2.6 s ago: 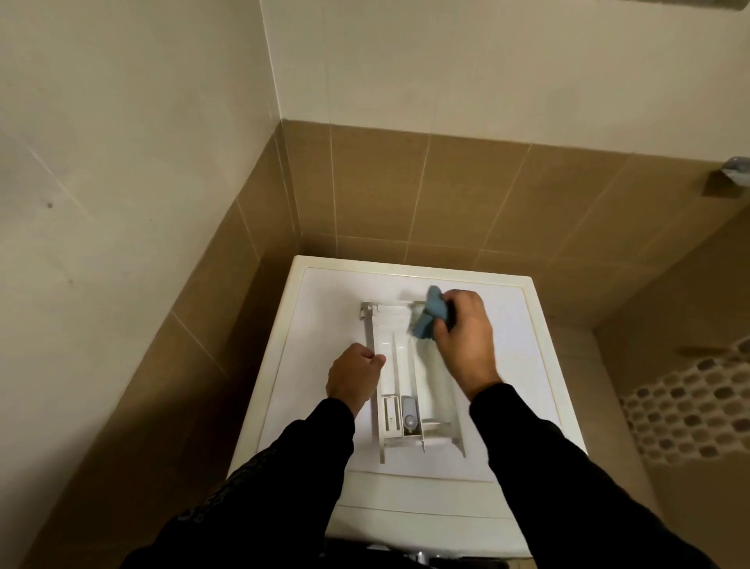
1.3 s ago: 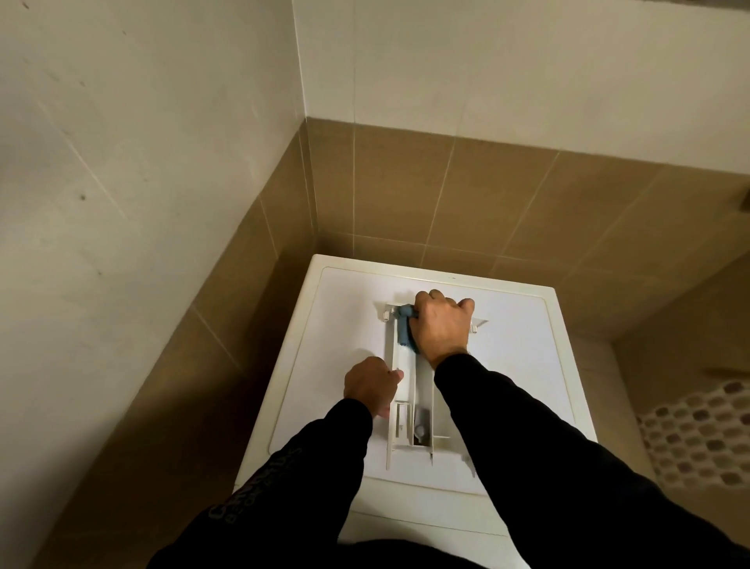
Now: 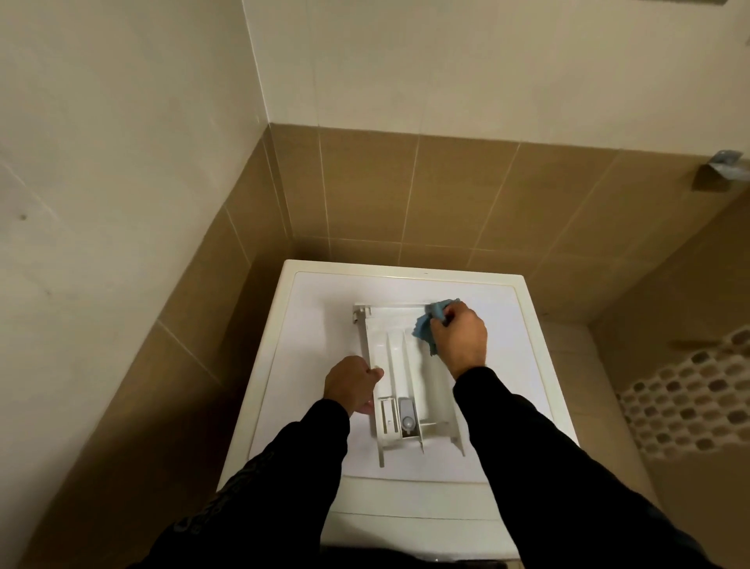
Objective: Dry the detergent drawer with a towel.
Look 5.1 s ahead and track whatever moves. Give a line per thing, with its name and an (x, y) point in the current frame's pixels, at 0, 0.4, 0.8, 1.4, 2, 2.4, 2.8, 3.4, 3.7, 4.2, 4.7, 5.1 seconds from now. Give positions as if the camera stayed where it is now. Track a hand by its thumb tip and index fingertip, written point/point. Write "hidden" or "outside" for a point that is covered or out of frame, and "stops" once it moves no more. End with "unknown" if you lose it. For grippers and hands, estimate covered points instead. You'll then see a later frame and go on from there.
small blue towel: (432, 324) (362, 324) (405, 320) (448, 347) (447, 379) (441, 365) (448, 405) (466, 473) (451, 361) (424, 355) (425, 363) (427, 386)
left hand: (380, 370)/(372, 385) (382, 369)/(373, 386) (378, 368)/(371, 384) (385, 375)/(378, 391) (385, 373)/(380, 391) (381, 368)/(379, 381) (380, 366)/(378, 380) (382, 366)/(379, 380) (387, 371)/(379, 378) (387, 379)/(379, 362) (382, 376)/(378, 366) (382, 371)/(378, 380)
right hand: (439, 322)/(442, 320) (376, 353)/(363, 339) (416, 335)/(410, 330) (441, 331)/(445, 335) (454, 363)/(463, 369) (445, 357)/(462, 358) (450, 397)/(467, 405) (470, 459)/(481, 463) (461, 360)/(464, 339) (442, 384)/(438, 373) (431, 367)/(430, 361) (431, 388)/(430, 386)

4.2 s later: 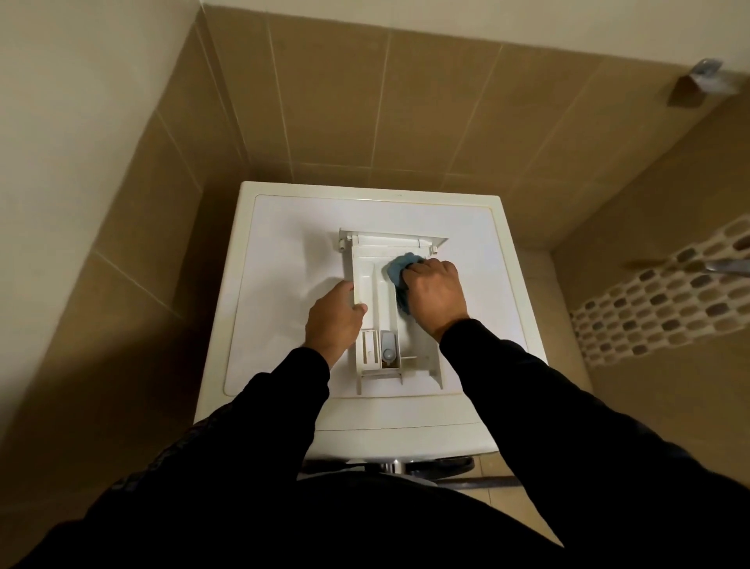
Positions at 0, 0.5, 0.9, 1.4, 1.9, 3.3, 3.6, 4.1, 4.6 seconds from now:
small blue towel: (402, 278) (402, 287) (405, 309) (407, 341) (406, 288) (411, 345) (408, 341) (406, 350) (396, 361)
left hand: (365, 304)/(356, 288) (359, 302)/(354, 292) (359, 296)/(355, 306) (359, 293)/(358, 303) (353, 291)/(348, 292) (360, 293)/(360, 307) (358, 290)/(356, 301) stops
right hand: (420, 306)/(417, 295) (409, 290)/(408, 285) (409, 311)/(408, 309) (409, 328)/(417, 337) (413, 293)/(417, 297) (418, 344)/(410, 347) (421, 334)/(407, 335) (420, 350)/(419, 357) (409, 384)/(406, 376)

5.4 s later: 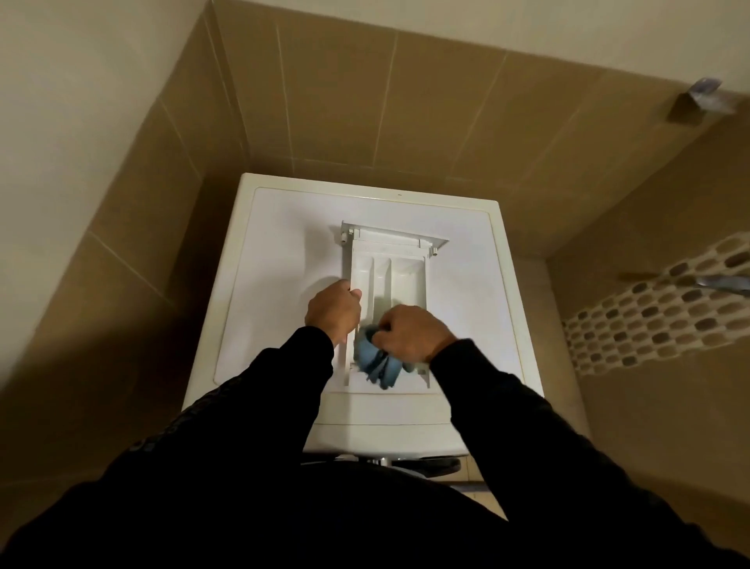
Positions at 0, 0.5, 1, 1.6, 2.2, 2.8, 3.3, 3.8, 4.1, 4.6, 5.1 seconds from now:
small blue towel: (380, 358) (381, 271) (379, 282) (383, 292) (387, 321) (398, 327) (399, 344) (357, 264) (377, 243) (369, 242) (357, 253)
left hand: (354, 289)/(354, 299) (353, 289)/(348, 284) (356, 293)/(349, 257) (346, 286)/(366, 249) (346, 285)/(368, 249) (345, 286)/(370, 248) (359, 284)/(368, 251) (353, 224)/(365, 246) (359, 213)/(353, 245) (336, 242)/(337, 243) (369, 217)/(371, 218)
right hand: (374, 334)/(388, 348) (386, 267)/(389, 253) (383, 288)/(387, 281) (392, 296)/(391, 291) (394, 323)/(393, 319) (393, 348)/(385, 314) (413, 348)/(391, 334) (364, 275)/(348, 268) (386, 254)/(382, 244) (395, 247)/(382, 238) (367, 259)/(354, 244)

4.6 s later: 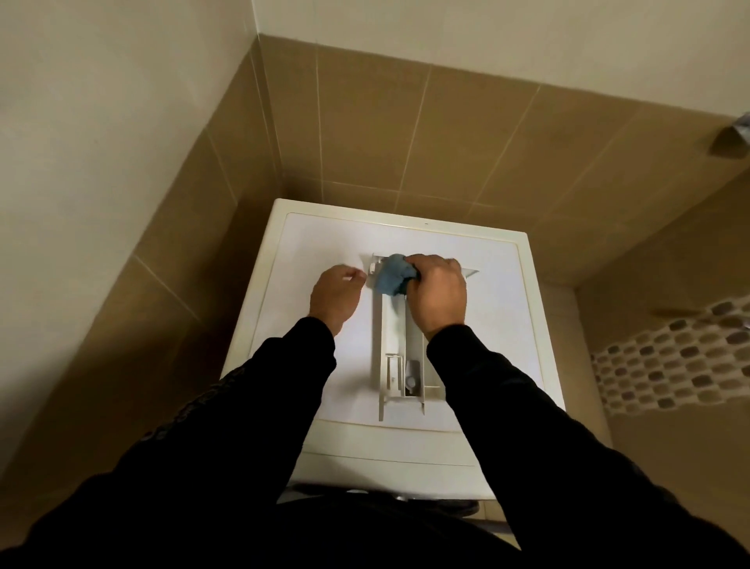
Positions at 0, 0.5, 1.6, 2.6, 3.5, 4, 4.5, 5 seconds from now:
small blue towel: (395, 275) (383, 284) (378, 380) (386, 302) (388, 348) (401, 411) (378, 403) (394, 368)
left hand: (362, 272)/(363, 273) (396, 249)/(398, 249) (398, 252)/(396, 251) (409, 255)/(398, 250) (392, 254)/(402, 254) (393, 255)/(403, 253) (390, 256)/(402, 254) (411, 271)/(412, 250)
right hand: (421, 281)/(408, 270) (392, 291)/(380, 275) (392, 388)/(373, 387) (393, 320)/(397, 310) (399, 352)/(398, 358) (410, 429)/(385, 410) (389, 427)/(365, 413) (398, 392)/(377, 360)

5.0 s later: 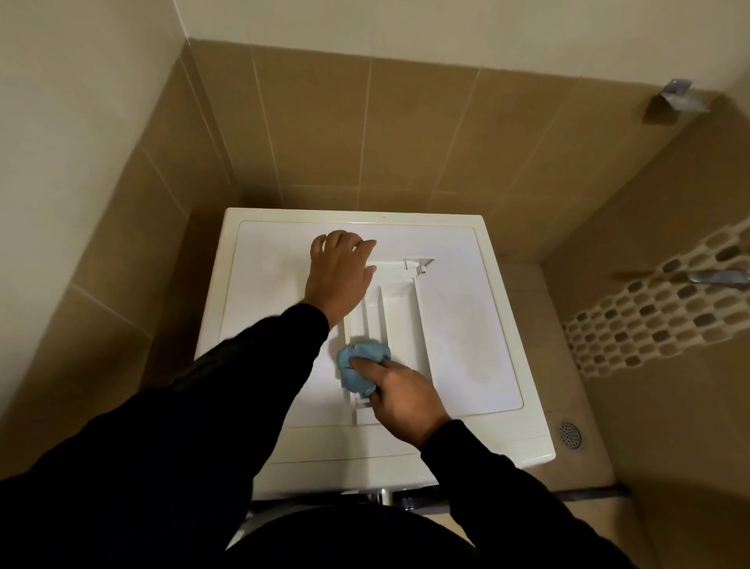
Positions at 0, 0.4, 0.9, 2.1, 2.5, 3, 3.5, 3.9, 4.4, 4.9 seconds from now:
white plastic detergent drawer: (386, 332) (386, 332) (386, 332) (381, 335) (376, 319) (349, 300) (293, 320) (303, 327) stops
small blue towel: (361, 366) (387, 337) (362, 273) (401, 285) (365, 317) (381, 307) (345, 318) (363, 338) (338, 298) (324, 313)
left hand: (369, 267)/(368, 247) (379, 308)/(380, 320) (332, 293)/(333, 303) (349, 320)/(343, 336) (346, 306)/(335, 324) (371, 279)/(354, 302) (267, 287)/(248, 305) (299, 313)/(263, 314) (291, 297)/(266, 310) (295, 305)/(273, 300)
right hand: (366, 389)/(343, 360) (389, 342)/(369, 321) (377, 289)/(358, 261) (427, 296)/(420, 284) (349, 336)/(365, 317) (358, 330)/(365, 309) (337, 345)/(325, 320) (363, 346)/(354, 337) (343, 294)/(346, 306) (313, 297)/(330, 303)

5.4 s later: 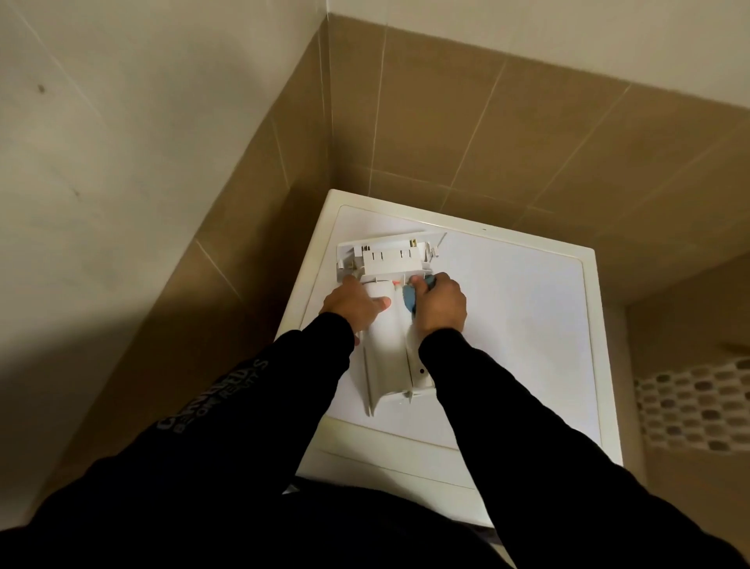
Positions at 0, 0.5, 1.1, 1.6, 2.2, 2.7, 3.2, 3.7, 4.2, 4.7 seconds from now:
small blue towel: (414, 293) (421, 280) (418, 283) (422, 297) (431, 320) (446, 357) (462, 357) (408, 324) (416, 358) (412, 387)
right hand: (415, 274)/(425, 291) (415, 276)/(434, 283) (421, 280)/(432, 285) (422, 292)/(430, 296) (426, 307)/(429, 325) (432, 346)/(446, 362) (456, 352)/(462, 354) (424, 330)/(407, 313) (439, 359)/(421, 356) (419, 400)/(414, 381)

